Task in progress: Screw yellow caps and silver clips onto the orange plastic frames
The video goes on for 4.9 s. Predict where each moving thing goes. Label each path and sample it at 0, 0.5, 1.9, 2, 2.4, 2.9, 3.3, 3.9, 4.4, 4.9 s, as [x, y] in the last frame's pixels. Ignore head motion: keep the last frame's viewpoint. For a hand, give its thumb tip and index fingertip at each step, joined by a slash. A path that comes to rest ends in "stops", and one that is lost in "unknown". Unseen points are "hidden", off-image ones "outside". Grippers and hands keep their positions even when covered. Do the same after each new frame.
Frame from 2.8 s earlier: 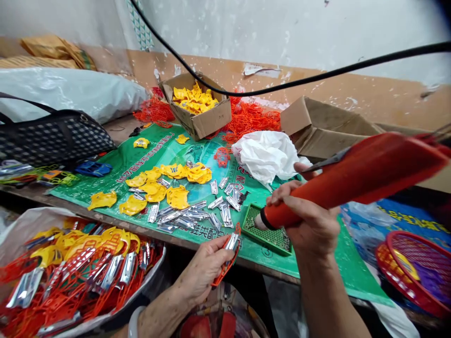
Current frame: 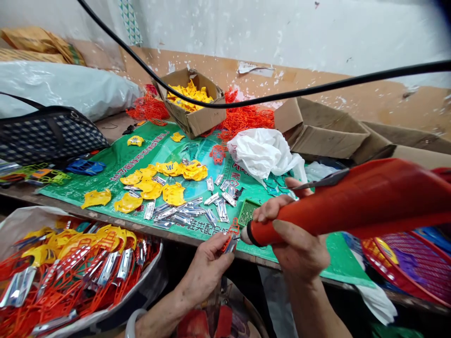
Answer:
red electric screwdriver: [349, 206] [323, 140] stops
orange plastic frame with silver clips: [230, 242] [222, 228] [238, 236] [237, 236] [234, 233] [232, 234] [235, 235] [232, 241] [234, 245] [230, 280]
left hand: [233, 256]/[244, 250] [224, 253]/[237, 240] [223, 254]/[230, 250] [221, 252]/[230, 250] [220, 254]/[230, 250] [222, 250]/[231, 249] [220, 251]/[231, 245] [221, 268]/[229, 258] [221, 262]/[235, 258] [219, 316]/[229, 310]
right hand: [273, 221]/[291, 186] [266, 223]/[291, 200] [251, 256]/[244, 248] [250, 254]/[243, 247] [246, 251]/[239, 245] [241, 252]/[238, 249] [239, 254]/[238, 249] [238, 259]/[240, 254] [239, 265]/[240, 259] [241, 308]/[239, 298]

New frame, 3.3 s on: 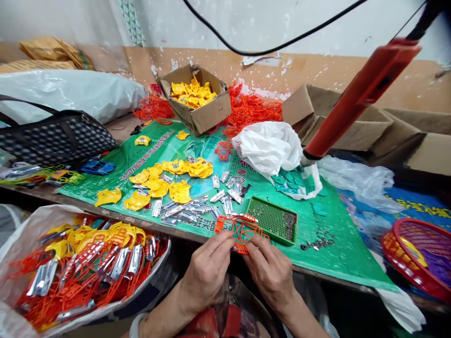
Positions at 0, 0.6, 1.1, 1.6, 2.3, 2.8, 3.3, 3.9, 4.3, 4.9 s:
red electric screwdriver: [356, 101] [356, 101] [356, 101] [356, 101] [356, 101] [356, 101] [356, 101] [323, 147] [302, 150] [298, 170]
orange plastic frame with silver clips: [241, 233] [239, 239] [240, 243] [237, 279] outside outside [231, 333] [216, 242] [220, 241] [230, 239]
left hand: [226, 249]/[237, 243] [228, 266]/[235, 256] [227, 261]/[241, 257] [225, 316]/[236, 309] outside outside outside [219, 236]/[219, 247] [225, 233]/[223, 234] [236, 233]/[231, 234]
right hand: [246, 252]/[245, 247] [245, 258]/[247, 253] [246, 264]/[247, 257] [248, 307]/[247, 298] outside unknown

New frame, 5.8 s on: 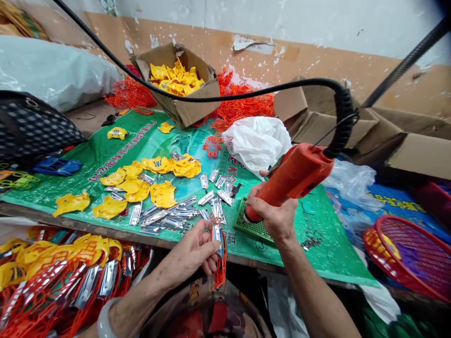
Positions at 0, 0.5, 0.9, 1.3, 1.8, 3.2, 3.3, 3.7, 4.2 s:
red electric screwdriver: [289, 180] [322, 176] hidden hidden hidden hidden hidden hidden hidden
orange plastic frame with silver clips: [218, 252] [219, 252] [217, 254] [217, 253] [217, 256] [215, 260] [216, 260] [216, 255] [215, 263]
left hand: [223, 242]/[219, 233] [222, 244]/[224, 234] [225, 244]/[225, 236] [225, 240]/[230, 238] [224, 239]/[232, 237] [225, 238]/[230, 232] [224, 238]/[230, 231] [218, 244]/[217, 220] [222, 252]/[227, 245]
right hand: [249, 197]/[255, 189] [263, 195]/[271, 187] [241, 223]/[248, 212] [231, 223]/[238, 215] [230, 225]/[238, 205] [229, 225]/[235, 216] [228, 225]/[234, 216] [243, 219]/[247, 212] [251, 221]/[258, 212]

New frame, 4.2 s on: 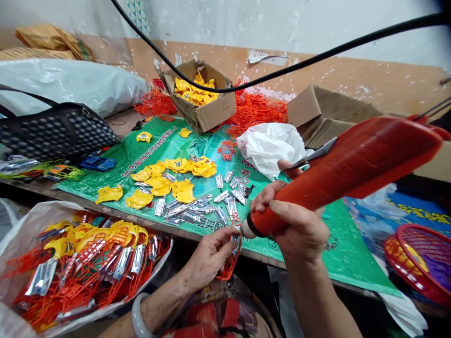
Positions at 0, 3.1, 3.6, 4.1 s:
red electric screwdriver: [342, 172] [350, 213] [362, 230] [381, 216]
orange plastic frame with silver clips: [232, 252] [232, 264] [232, 264] hidden
left hand: [239, 241]/[243, 237] [243, 249]/[246, 238] [247, 250]/[247, 237] unknown
right hand: [271, 204]/[276, 198] [251, 241]/[259, 236] [245, 245]/[258, 238] [269, 238]/[284, 207]

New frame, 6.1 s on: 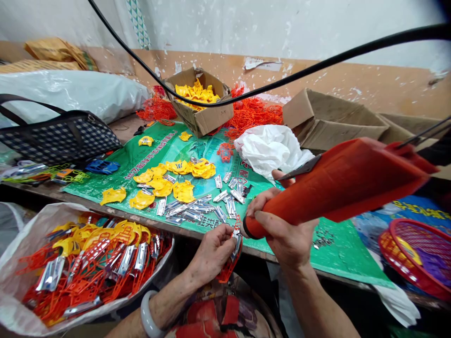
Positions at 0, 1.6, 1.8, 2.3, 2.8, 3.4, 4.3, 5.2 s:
orange plastic frame with silver clips: [231, 255] [200, 274] [181, 276] [163, 274] [199, 254] [197, 249] [201, 235] [201, 236]
yellow plastic cap: [184, 192] [184, 192] [184, 192] [181, 189] [217, 233] [210, 228] [234, 232] [232, 236]
left hand: [240, 238]/[239, 242] [207, 248]/[201, 239] [186, 248]/[189, 241] [165, 248]/[170, 238] [197, 238]/[200, 217] [206, 240]/[210, 213] [219, 250]/[234, 227] [220, 254]/[233, 230]

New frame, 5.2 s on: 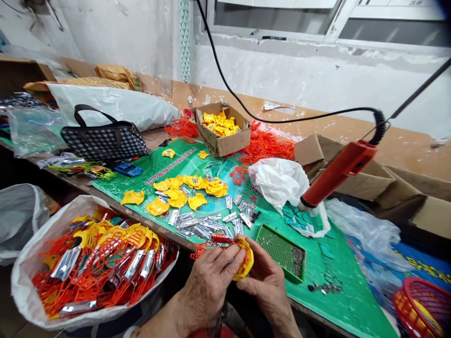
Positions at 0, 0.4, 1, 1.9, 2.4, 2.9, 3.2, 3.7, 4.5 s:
red electric screwdriver: [338, 174] [338, 174] [338, 174] [338, 174] [338, 174] [338, 174] [338, 174] [338, 174] [335, 161]
orange plastic frame with silver clips: [217, 252] [221, 250] [220, 253] [222, 296] [221, 301] [217, 305] [214, 304] [222, 300] [229, 305]
yellow plastic cap: [244, 258] [246, 258] [243, 263] [233, 262] [234, 266] [233, 269] [231, 270] [234, 266] [244, 270]
left hand: [233, 274]/[247, 252] [236, 273]/[249, 253] [234, 279]/[250, 255] [225, 257]/[230, 256] [230, 258]/[235, 267] [230, 265]/[233, 270] [232, 278]/[235, 274] [236, 270]/[239, 271] [244, 270]/[247, 278]
right hand: [240, 287]/[246, 240] [238, 284]/[248, 242] [232, 287]/[245, 247] [237, 264]/[232, 246] [237, 270]/[233, 255] [234, 272]/[233, 264] [231, 273]/[232, 267] [291, 254]/[297, 238] [321, 171]/[336, 158]

